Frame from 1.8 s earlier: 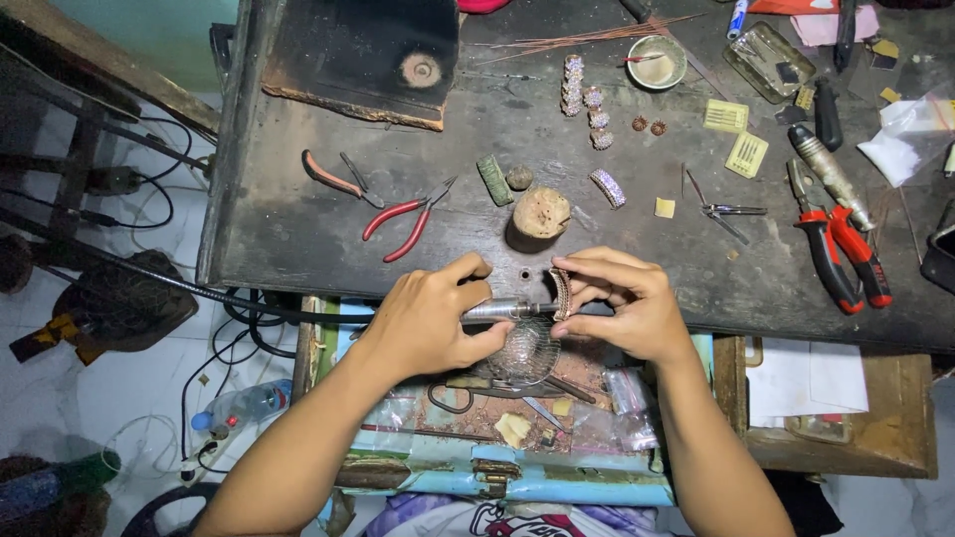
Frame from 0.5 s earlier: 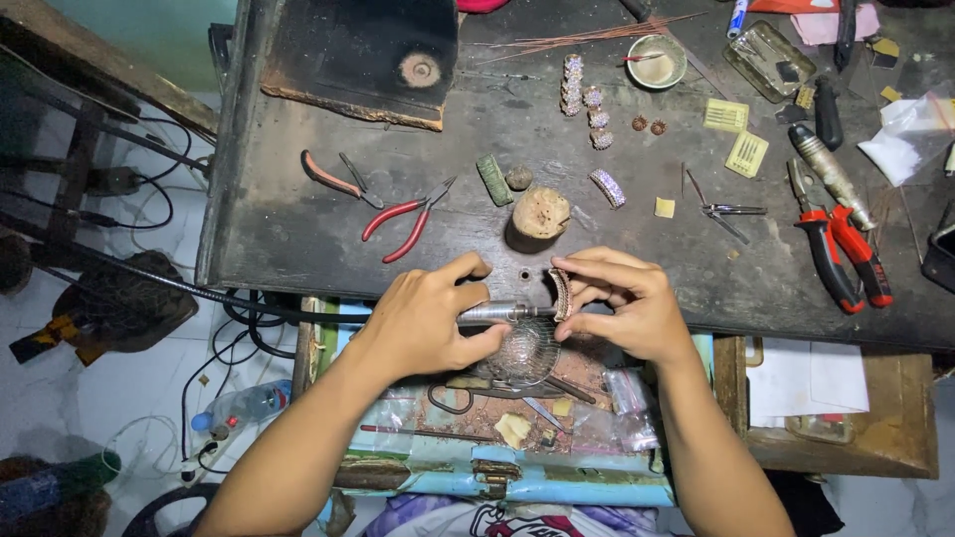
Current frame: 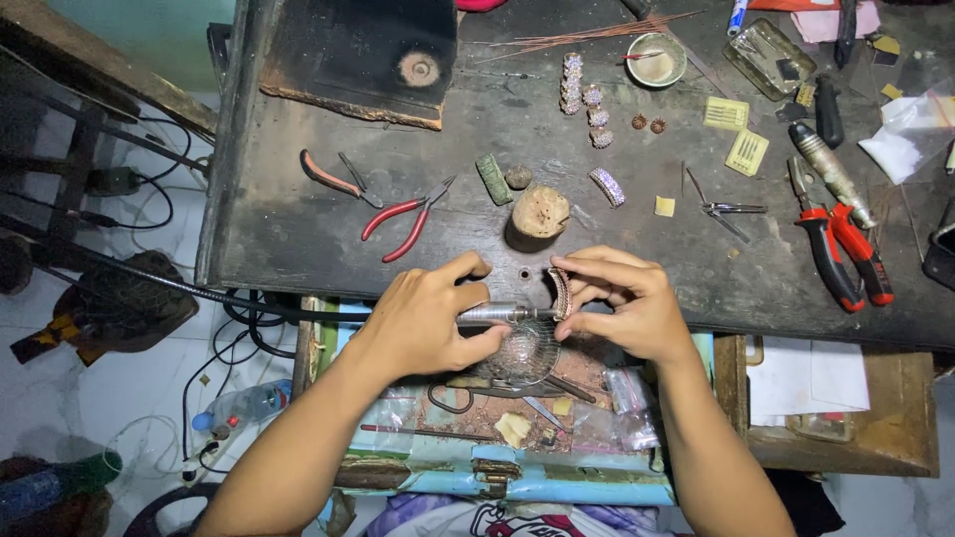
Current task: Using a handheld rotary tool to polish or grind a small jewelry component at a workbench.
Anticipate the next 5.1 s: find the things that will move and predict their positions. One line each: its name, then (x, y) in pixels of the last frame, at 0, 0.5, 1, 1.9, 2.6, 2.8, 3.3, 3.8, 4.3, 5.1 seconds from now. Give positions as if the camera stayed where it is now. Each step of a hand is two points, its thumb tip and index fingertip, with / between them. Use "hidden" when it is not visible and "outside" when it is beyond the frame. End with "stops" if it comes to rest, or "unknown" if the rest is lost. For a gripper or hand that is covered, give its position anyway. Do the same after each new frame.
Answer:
silver rotary tool handpiece: (489, 313) (488, 314) (488, 314) (486, 293) (485, 287) (485, 288) (489, 301) (491, 307) stops
curved metal jewelry piece: (563, 294) (562, 294) (563, 295) (566, 284) (562, 277) (561, 273) (568, 281) (567, 283) (561, 286) (559, 288)
left hand: (499, 336)/(475, 318) (499, 338)/(475, 320) (498, 336)/(474, 318) (501, 311)/(473, 303) (499, 304)/(472, 298) (499, 305)/(472, 300) (502, 319)/(474, 307) (504, 329)/(478, 312) stops
right hand: (555, 330)/(559, 265) (556, 328)/(559, 265) (556, 327)/(559, 265) (558, 321)/(571, 262) (579, 281)/(578, 259) (572, 290)/(582, 266) (554, 319)/(569, 271) (552, 319)/(567, 247) (554, 322)/(558, 265) (552, 326)/(556, 269)

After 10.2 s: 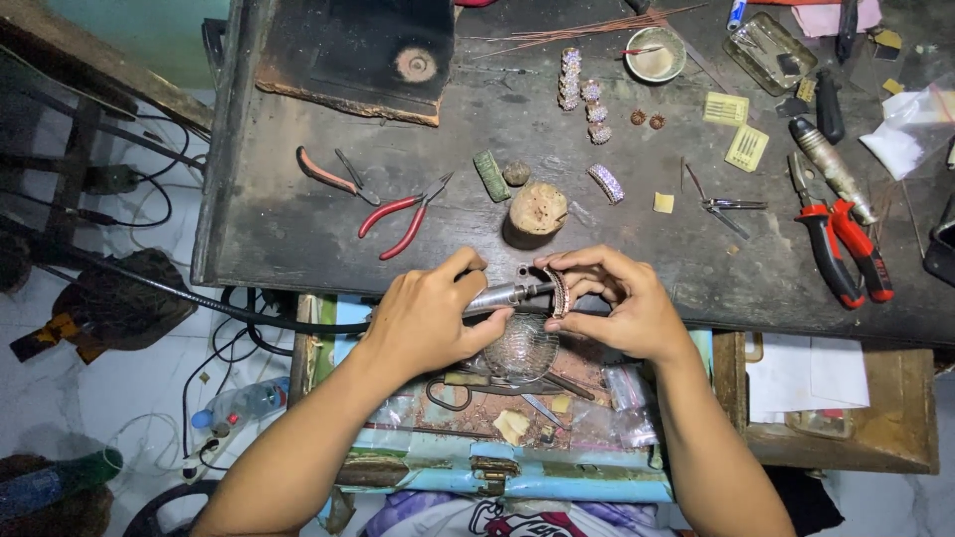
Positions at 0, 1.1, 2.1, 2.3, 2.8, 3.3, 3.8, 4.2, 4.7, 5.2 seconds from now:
left hand: (504, 318)/(476, 302) (504, 316)/(478, 302) (504, 311)/(476, 299) (504, 308)/(476, 298) (504, 305)/(474, 298) (504, 310)/(476, 300) (504, 307)/(476, 297) (506, 317)/(476, 305) (498, 298)/(474, 293) (506, 310)/(476, 301)
right hand: (549, 327)/(556, 268) (547, 328)/(556, 269) (548, 326)/(559, 269) (547, 326)/(559, 268) (547, 325)/(559, 265) (546, 324)/(558, 266) (548, 326)/(560, 266) (549, 325)/(560, 266) (551, 323)/(567, 262) (553, 324)/(570, 255)

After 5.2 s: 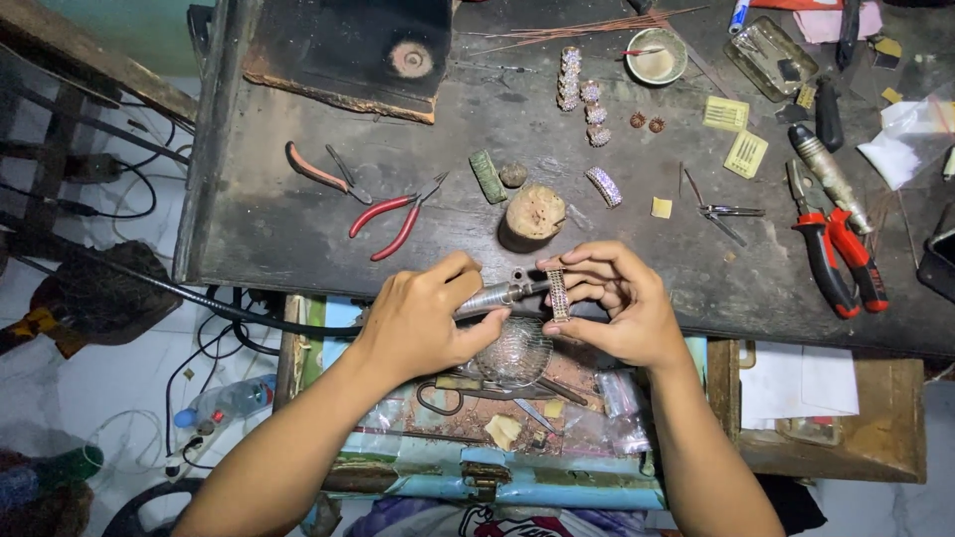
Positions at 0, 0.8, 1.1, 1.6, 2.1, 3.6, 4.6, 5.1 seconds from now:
curved metal jewelry piece: (558, 295) (556, 292) (574, 282) stops
right hand: (548, 331)/(567, 261) (551, 330)/(566, 259) (557, 309)/(567, 258) (556, 293)/(567, 273) (553, 297)/(564, 279) (554, 300)/(564, 284) stops

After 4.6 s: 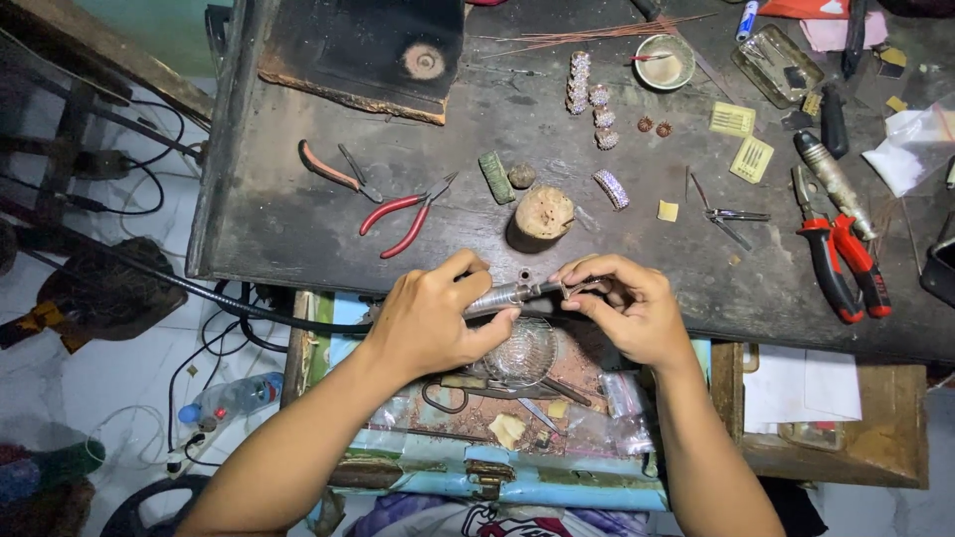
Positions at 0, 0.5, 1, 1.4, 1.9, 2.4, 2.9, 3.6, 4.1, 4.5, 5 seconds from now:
right hand: (556, 298)/(565, 283) (562, 297)/(567, 285) (564, 298)/(564, 282) (566, 299)/(566, 283) (567, 299)/(567, 282) (564, 300)/(568, 285) (564, 301)/(568, 286) (570, 293)/(589, 270) (568, 280)/(568, 273) (573, 285)/(587, 265) (572, 283)/(567, 273)

